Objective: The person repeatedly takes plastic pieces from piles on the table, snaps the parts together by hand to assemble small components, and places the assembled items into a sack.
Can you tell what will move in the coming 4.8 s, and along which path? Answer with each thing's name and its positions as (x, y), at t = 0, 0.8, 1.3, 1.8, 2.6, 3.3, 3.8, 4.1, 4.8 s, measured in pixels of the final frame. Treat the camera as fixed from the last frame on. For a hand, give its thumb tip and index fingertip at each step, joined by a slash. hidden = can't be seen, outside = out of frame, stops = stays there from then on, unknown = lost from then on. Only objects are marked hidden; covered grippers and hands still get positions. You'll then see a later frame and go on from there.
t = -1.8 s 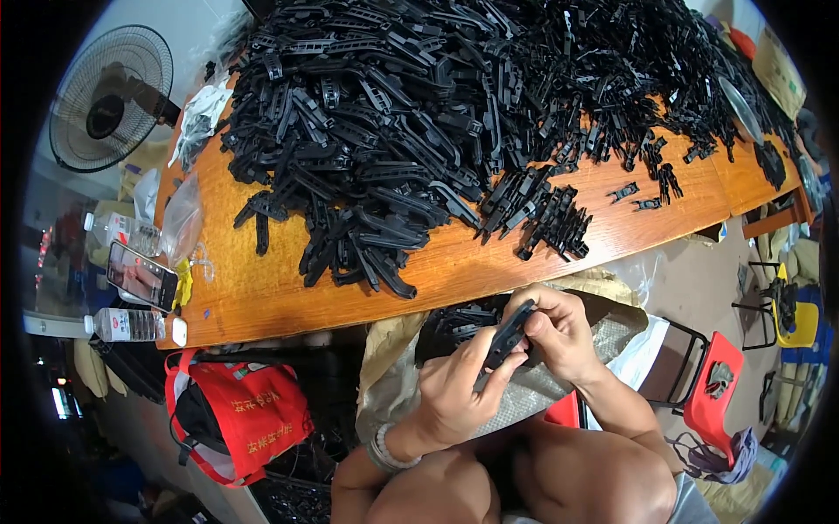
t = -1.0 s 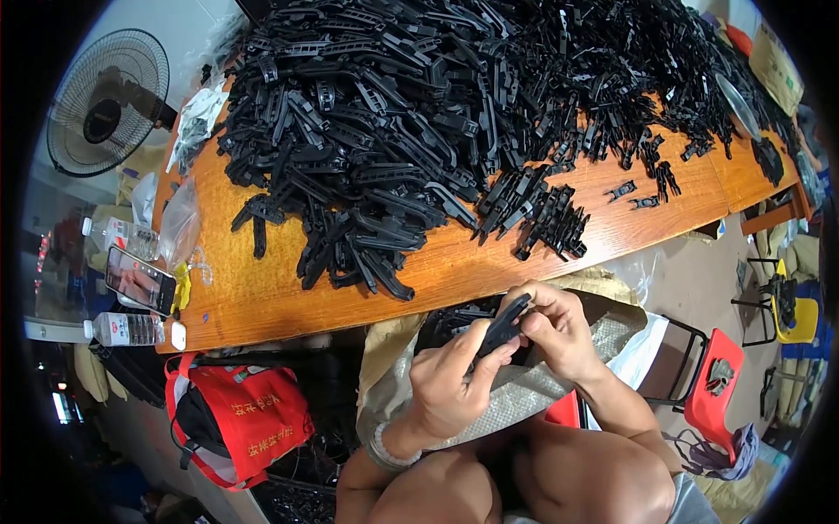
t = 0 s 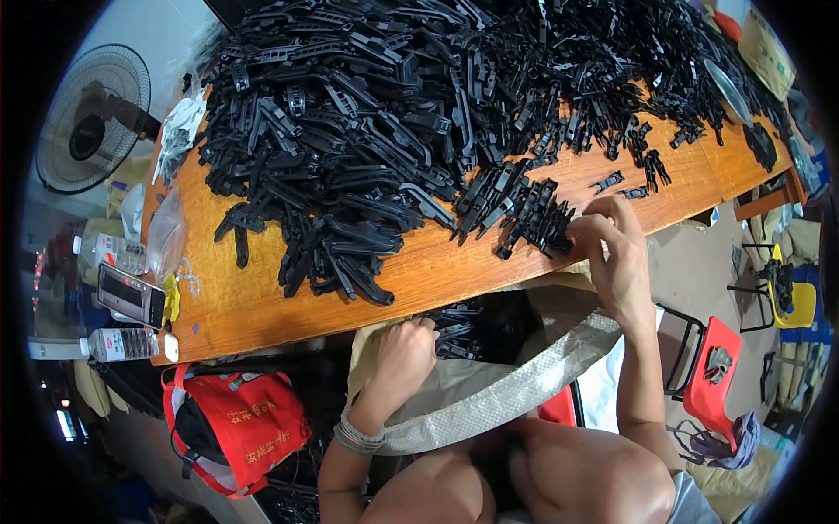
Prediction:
black plastic lever: hidden hidden (488, 316) (479, 341) (484, 350) hidden hidden hidden hidden
small black plastic clip: (572, 233) (586, 236) (493, 354) (493, 357) (500, 347) hidden hidden hidden hidden
black plastic lever: (368, 286) (368, 286) (368, 286) (368, 286) (368, 286) (368, 283) (384, 291) (429, 314) (471, 332)
small black plastic clip: hidden hidden hidden hidden hidden hidden (539, 233) (550, 253) (491, 339)
left hand: (435, 336)/(428, 334) (469, 320)/(472, 311) (477, 335)/(485, 329) (469, 336)/(481, 312) (480, 366)/(475, 334) (380, 292)/(371, 303) (396, 302)/(387, 308) (434, 327)/(426, 317) (480, 352)/(469, 311)
right hand: (594, 235)/(583, 224) (602, 251)/(597, 235) (496, 345)/(491, 343) (499, 360)/(494, 347) (490, 360)/(489, 329) (552, 277)/(548, 267) (561, 242)/(547, 219) (567, 255)/(567, 238) (491, 348)/(494, 320)

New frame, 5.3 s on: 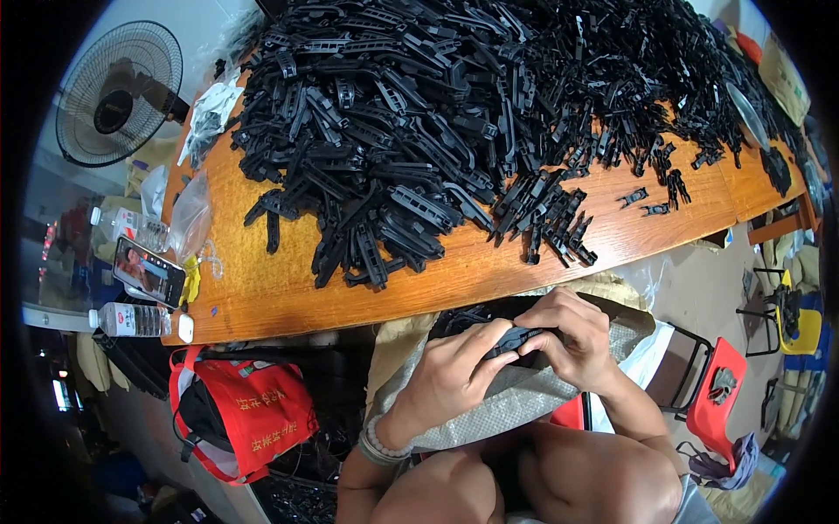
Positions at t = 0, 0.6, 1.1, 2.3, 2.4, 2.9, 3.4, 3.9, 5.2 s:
black plastic lever: hidden hidden hidden (367, 256) (409, 277) (494, 327) (501, 343) hidden hidden
small black plastic clip: (582, 253) (583, 250) (587, 242) (548, 281) (532, 318) (504, 341) (517, 340) hidden hidden
black plastic lever: hidden hidden hidden hidden hidden (376, 271) (376, 271) (376, 271) (492, 324)
small black plastic clip: hidden hidden hidden hidden hidden (573, 252) (573, 252) (570, 250) (506, 333)
left hand: (508, 355)/(504, 318) (370, 272)/(372, 257) (376, 270)/(389, 252) (371, 268)/(368, 257) (400, 298)/(395, 286) (495, 346)/(491, 311) (500, 359)/(494, 325) (435, 318)/(429, 302) (497, 342)/(495, 299)
right hand: (519, 344)/(524, 318) (608, 245)/(601, 231) (610, 231)/(608, 213) (563, 284)/(556, 278) (530, 322)/(526, 315) (509, 345)/(517, 328) (510, 349)/(510, 321) (563, 275)/(570, 260) (510, 335)/(511, 322)

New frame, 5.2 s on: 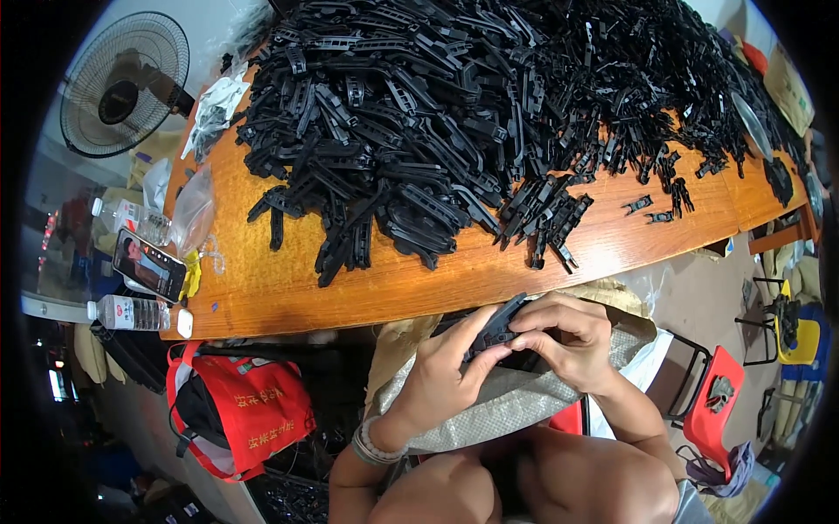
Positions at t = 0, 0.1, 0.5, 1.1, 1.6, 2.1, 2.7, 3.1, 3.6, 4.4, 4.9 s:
black plastic lever: (496, 327) (499, 324) (498, 342) (497, 354) hidden hidden hidden hidden hidden hidden hidden
black plastic lever: hidden hidden hidden hidden (385, 232) (488, 339) (492, 314) (497, 330) (510, 340) hidden hidden
small black plastic clip: hidden hidden hidden hidden (586, 217) (619, 226) (508, 341) (517, 334) (528, 338) hidden hidden
black plastic lever: hidden hidden hidden hidden hidden hidden (414, 250) (414, 250) (414, 250) (413, 254) (465, 302)
small black plastic clip: hidden hidden hidden hidden hidden (574, 223) (574, 223) (574, 223) (574, 223) (571, 225) (535, 322)
left hand: (501, 345)/(499, 303) (499, 348)/(496, 305) (497, 352)/(495, 317) (398, 254)/(389, 250) (377, 243)/(372, 238) (498, 366)/(474, 281) (470, 307)/(494, 293) (513, 355)/(507, 305) (506, 358)/(504, 323) (440, 274)/(428, 263) (442, 313)/(438, 298)
right hand: (513, 339)/(515, 325) (513, 344)/(515, 315) (513, 349)/(508, 312) (520, 352)/(520, 328) (590, 224)/(586, 211) (605, 225)/(608, 200) (533, 333)/(524, 321) (531, 329)/(524, 317) (519, 350)/(522, 319) (585, 241)/(578, 226) (533, 331)/(528, 311)

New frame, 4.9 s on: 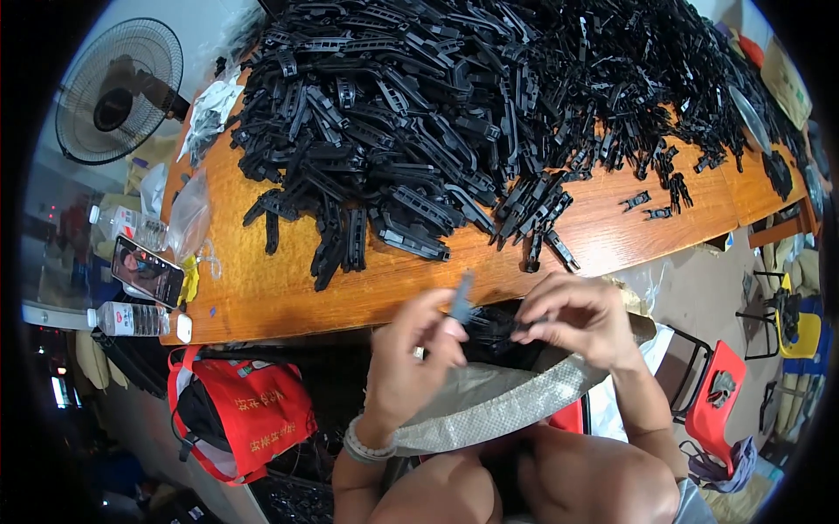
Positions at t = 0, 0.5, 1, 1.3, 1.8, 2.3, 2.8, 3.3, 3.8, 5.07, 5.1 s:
black plastic lever: (460, 304) (495, 318) (499, 341) (498, 345) hidden hidden hidden hidden hidden hidden hidden
small black plastic clip: (531, 324) (505, 335) (519, 337) (519, 340) hidden hidden hidden hidden hidden hidden hidden
black plastic lever: (414, 245) (414, 245) (414, 245) (414, 245) (414, 245) (408, 233) (418, 260) (480, 302) (494, 322) hidden hidden
small black plastic clip: (561, 252) (561, 252) (561, 252) (561, 252) (561, 252) (578, 237) (511, 313) (492, 331) (504, 332) hidden hidden
left hand: (437, 315)/(433, 300) (478, 335)/(486, 311) (503, 357)/(496, 323) (505, 354)/(498, 320) (423, 276)/(418, 261) (400, 262)/(403, 240) (425, 285)/(422, 268) (468, 312)/(465, 296) (505, 342)/(493, 307) (417, 298)/(415, 281) (405, 291)/(402, 274)
right hand: (529, 332)/(525, 312) (521, 335)/(514, 323) (514, 356)/(515, 317) (515, 349)/(519, 322) (547, 298)/(554, 286) (580, 250)/(587, 236) (513, 321)/(508, 307) (509, 332)/(504, 319) (513, 335)/(514, 319) (548, 278)/(541, 261) (554, 265)/(546, 247)

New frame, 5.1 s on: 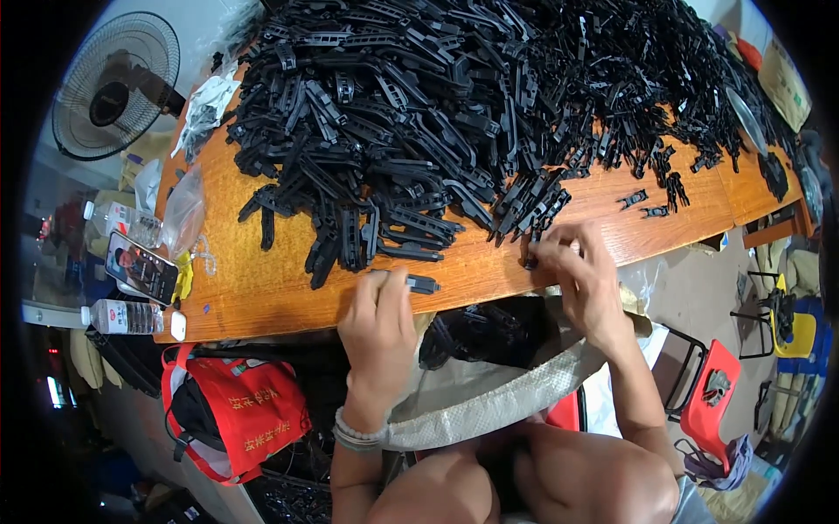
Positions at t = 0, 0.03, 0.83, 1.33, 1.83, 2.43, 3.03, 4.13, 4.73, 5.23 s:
black plastic lever: (409, 283) (408, 281) (487, 315) (493, 323) (497, 333) (501, 332) hidden hidden hidden hidden
small black plastic clip: (532, 253) (532, 252) (499, 329) (506, 332) (515, 330) (520, 327) hidden hidden hidden hidden
black plastic lever: (409, 253) (409, 253) (409, 253) (409, 253) (409, 253) (409, 253) (414, 257) (490, 304) (490, 327) (498, 324)
small black plastic clip: hidden hidden hidden hidden hidden hidden (503, 219) (510, 320) (511, 328) (516, 321)
left hand: (415, 295)/(412, 277) (403, 287)/(400, 270) (473, 306)/(485, 290) (497, 345)/(491, 297) (499, 350)/(495, 312) (504, 349)/(499, 315) (408, 271)/(409, 258) (480, 309)/(483, 291) (493, 342)/(492, 301) (496, 344)/(493, 310)
right hand: (546, 275)/(540, 258) (552, 262)/(544, 244) (509, 334)/(510, 321) (512, 342)/(519, 325) (513, 350)/(509, 298) (513, 343)/(518, 316) (514, 234)/(504, 216) (506, 327)/(507, 310) (507, 336)/(516, 289) (506, 334)/(513, 309)

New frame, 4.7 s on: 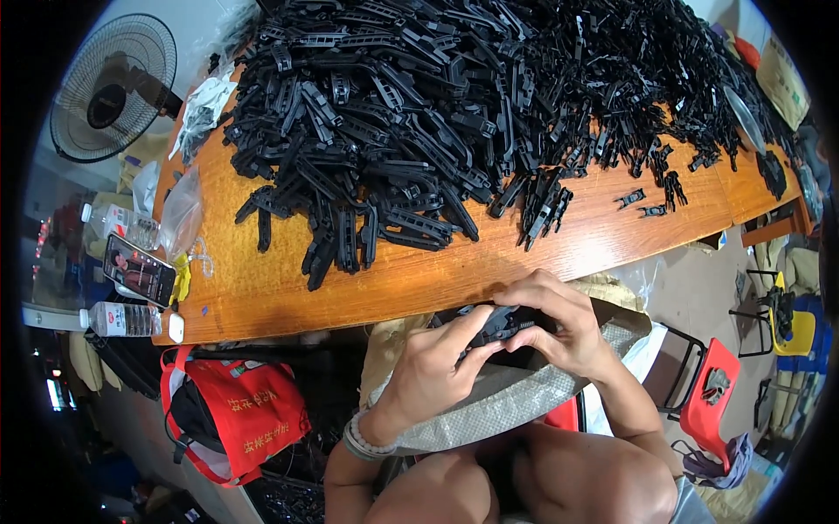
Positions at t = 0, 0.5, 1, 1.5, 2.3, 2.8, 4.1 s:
black plastic lever: (412, 240) (412, 240) (412, 240) (407, 238) (469, 292) (486, 307) hidden
small black plastic clip: (560, 210) (560, 210) (560, 210) (559, 209) (501, 315) (504, 316) hidden
small black plastic clip: hidden hidden hidden hidden (549, 223) (549, 223) (555, 240)
left hand: (491, 343)/(490, 301) (493, 345)/(490, 311) (491, 346)/(490, 311) (408, 248)/(405, 233) (452, 298)/(465, 286) (484, 332)/(477, 289) (423, 272)/(422, 263)
right hand: (505, 336)/(513, 290) (503, 334)/(510, 310) (503, 338)/(511, 314) (576, 224)/(565, 206) (512, 323)/(498, 304) (505, 333)/(500, 301) (562, 248)/(563, 229)

